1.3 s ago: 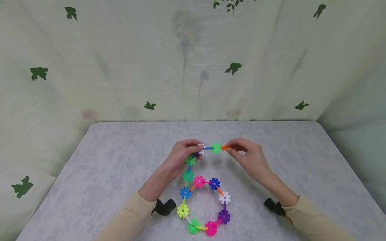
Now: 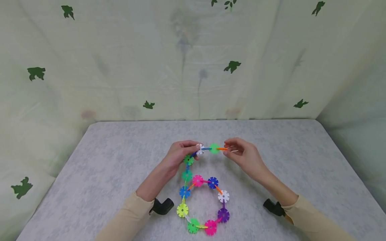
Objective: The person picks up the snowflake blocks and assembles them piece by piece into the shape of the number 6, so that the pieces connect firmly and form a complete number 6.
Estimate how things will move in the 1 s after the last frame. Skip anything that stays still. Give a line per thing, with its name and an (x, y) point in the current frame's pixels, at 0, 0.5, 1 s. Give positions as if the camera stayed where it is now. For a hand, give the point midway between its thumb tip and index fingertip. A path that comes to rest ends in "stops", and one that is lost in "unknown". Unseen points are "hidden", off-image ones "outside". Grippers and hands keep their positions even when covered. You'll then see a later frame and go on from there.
right hand: (218, 150) (209, 187) (213, 186)

